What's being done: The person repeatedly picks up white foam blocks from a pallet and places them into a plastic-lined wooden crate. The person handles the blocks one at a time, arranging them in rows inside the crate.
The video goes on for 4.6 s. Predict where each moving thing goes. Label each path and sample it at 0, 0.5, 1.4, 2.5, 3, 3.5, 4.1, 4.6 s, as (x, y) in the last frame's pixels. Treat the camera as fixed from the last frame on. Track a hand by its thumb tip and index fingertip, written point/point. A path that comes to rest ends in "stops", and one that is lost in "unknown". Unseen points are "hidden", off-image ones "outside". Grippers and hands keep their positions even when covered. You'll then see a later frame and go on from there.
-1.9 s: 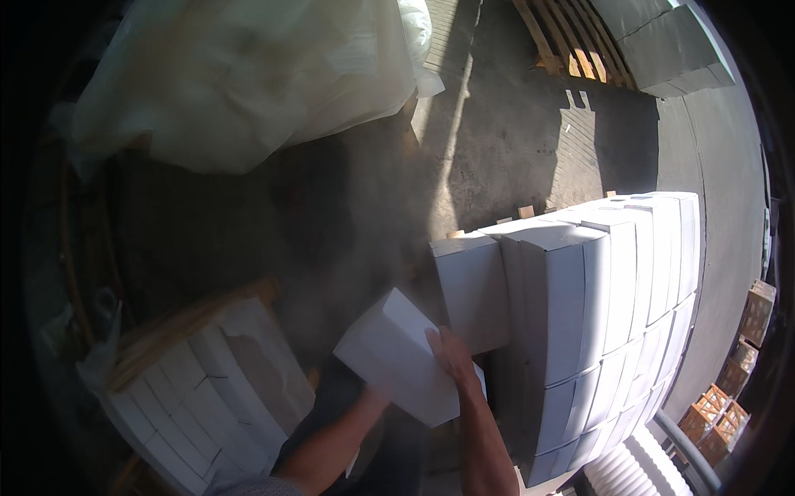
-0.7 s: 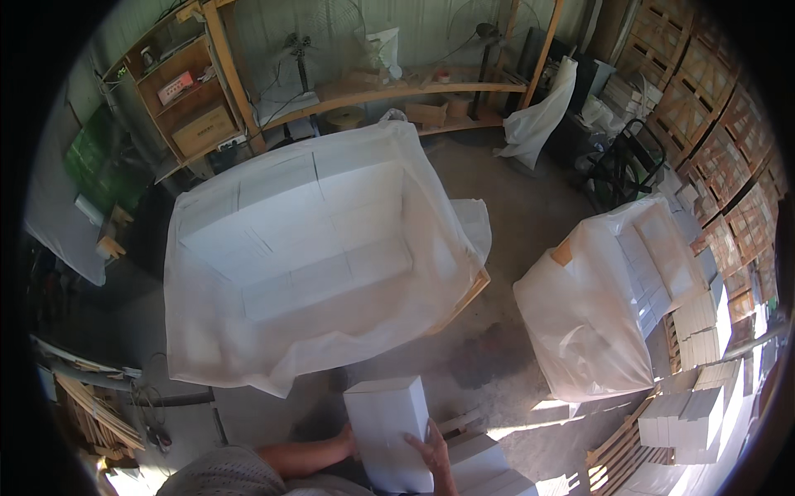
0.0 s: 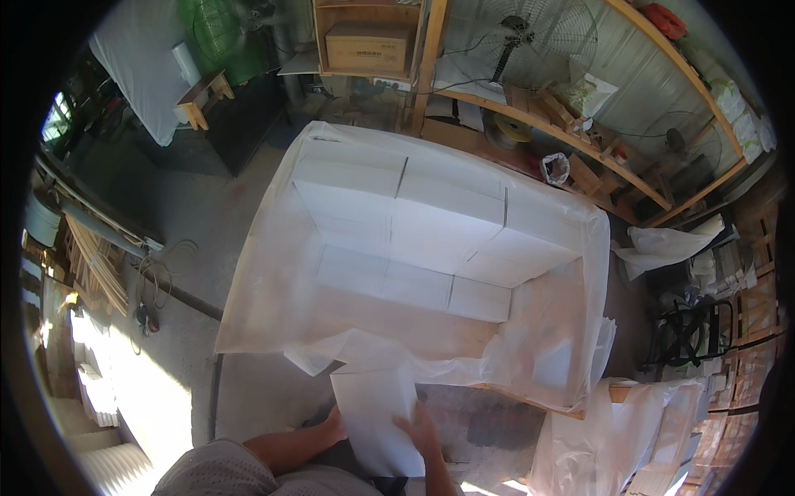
white rectangular block: (378, 419) (378, 400) (343, 299) (352, 277) (356, 266) (358, 262) (363, 268) (363, 268)
left hand: (353, 396)/(368, 395) (361, 395)/(371, 386) (349, 314)/(346, 309) (325, 287)/(328, 285) (319, 275)/(328, 274) (325, 269)/(333, 268) (317, 286)/(327, 291) (338, 353)/(337, 359)
right hand: (394, 420)/(417, 402) (392, 392)/(402, 369) (348, 290)/(358, 279) (378, 302)/(374, 301) (370, 290)/(376, 289) (371, 287)/(378, 287) (383, 301)/(373, 304) (424, 396)/(416, 398)

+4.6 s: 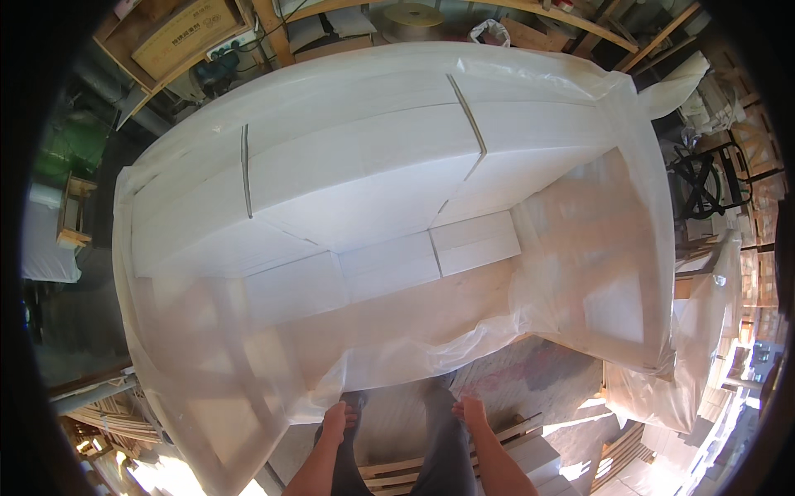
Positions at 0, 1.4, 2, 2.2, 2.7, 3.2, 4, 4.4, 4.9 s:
left hand: (342, 402)/(346, 404) (335, 389)/(337, 391) (341, 401)/(338, 396) (328, 413)/(331, 401) (432, 437)/(419, 433) (510, 401)/(496, 401) (540, 428)/(531, 420) (543, 446)/(536, 440) (553, 455)/(550, 449)
right hand: (464, 394)/(456, 398) outside outside outside outside outside outside outside (454, 476)/(454, 471)

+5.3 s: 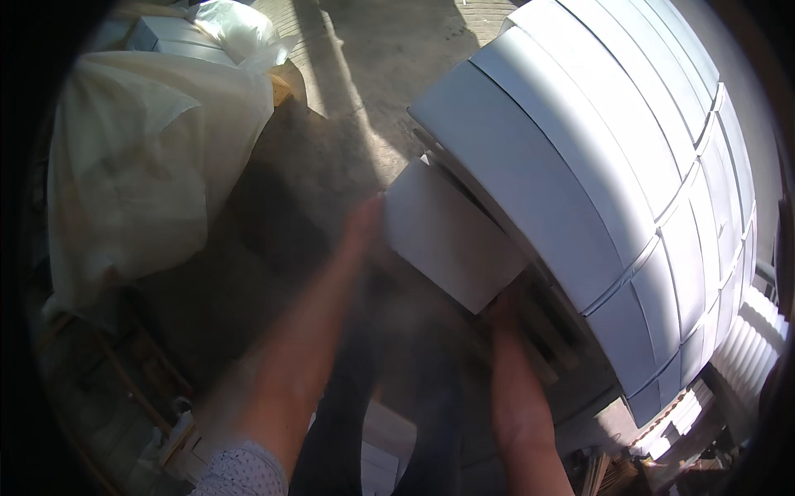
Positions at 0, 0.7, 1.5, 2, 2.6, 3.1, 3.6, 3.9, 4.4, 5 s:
white rectangular block: (450, 236) (438, 258) (429, 269) (402, 381) (361, 459) outside (391, 492) (384, 489) outside outside
left hand: (378, 196)/(381, 207) (376, 228)/(389, 235) (381, 244)/(393, 251) (336, 348)/(357, 352) (309, 400)/(334, 401) (329, 438)/(351, 432) (387, 473)/(402, 464) (386, 476)/(398, 470) outside (351, 495)/(347, 487)
right hand: (493, 272)/(489, 268) (506, 268)/(503, 258) (519, 269)/(509, 265) (506, 368)/(493, 362) (492, 421)/(463, 406) (460, 449)/(440, 432) (389, 436)/(397, 425) (376, 436)/(376, 416) (262, 468)/(272, 458) (238, 440)/(252, 438)

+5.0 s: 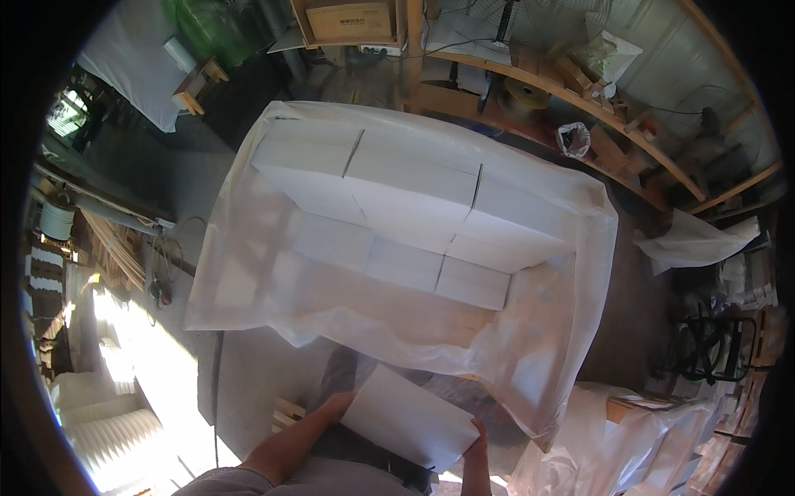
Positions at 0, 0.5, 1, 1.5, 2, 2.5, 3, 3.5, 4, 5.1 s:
white rectangular block: (409, 418) (400, 370) (401, 287) (404, 279) (402, 274) (403, 263) stops
left hand: (361, 408)/(367, 399) (361, 357)/(368, 361) (363, 291)/(370, 293) (371, 304)/(376, 302) (374, 294)/(375, 291) (375, 274)/(376, 274) (366, 296)/(367, 295) (351, 351)/(350, 349) (317, 371)/(318, 370) (328, 297)/(329, 295)
right hand: (476, 421)/(465, 415) (463, 375)/(455, 374) (455, 278)/(448, 283) (445, 300)/(439, 301) (440, 297)/(435, 293) (445, 283)/(436, 279) (443, 294)/(434, 295) (418, 377)/(417, 380) (431, 380)/(426, 381) (315, 443)/(315, 443)

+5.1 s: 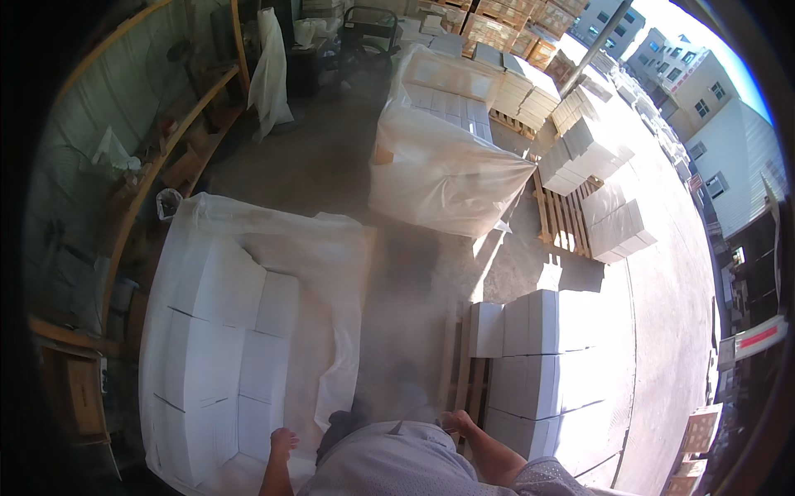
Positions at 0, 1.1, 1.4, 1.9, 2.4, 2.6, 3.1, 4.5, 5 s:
left hand: (288, 428)/(289, 429) (357, 402)/(360, 407) (353, 381)/(355, 389) (338, 358)/(338, 363) (339, 348)/(339, 353) (340, 346)/(338, 350) (348, 332)/(345, 341) (442, 284)/(438, 287) (479, 308)/(475, 305)
right hand: (444, 425)/(445, 425) (488, 383)/(486, 389) (484, 378)/(480, 385) (471, 391)/(465, 399) (462, 410)/(454, 414) (454, 415)/(449, 416) (448, 415)/(444, 420) (470, 397)/(463, 399) (487, 373)/(476, 375)

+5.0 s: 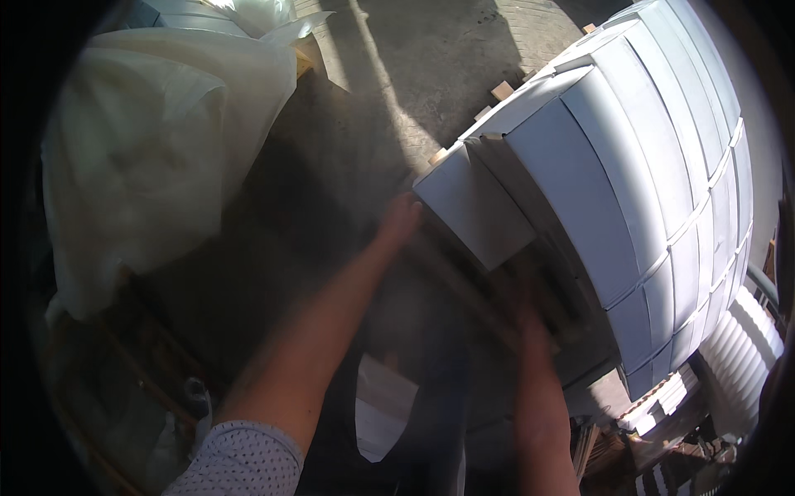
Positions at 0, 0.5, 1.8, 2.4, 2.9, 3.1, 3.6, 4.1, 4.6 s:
white rectangular block: (473, 206) (478, 211) (474, 210) (470, 214) (451, 239) (430, 279) (407, 362) (389, 430) (423, 461)
left hand: (420, 205)/(412, 194) (467, 160)/(456, 146) (437, 160)/(429, 169) (429, 165)/(428, 168) (408, 194)/(413, 199) (374, 240)/(383, 243) (331, 315)/(349, 320) (318, 396)/(340, 393) (370, 460)/(385, 451)
right hand: (526, 277)/(514, 280) (530, 229)/(527, 230) (535, 229)/(528, 222) (537, 248)/(527, 239) (520, 261)/(506, 254) (505, 282)/(489, 280) (520, 347)/(495, 345) (514, 403)/(488, 392) (491, 432)/(479, 409)

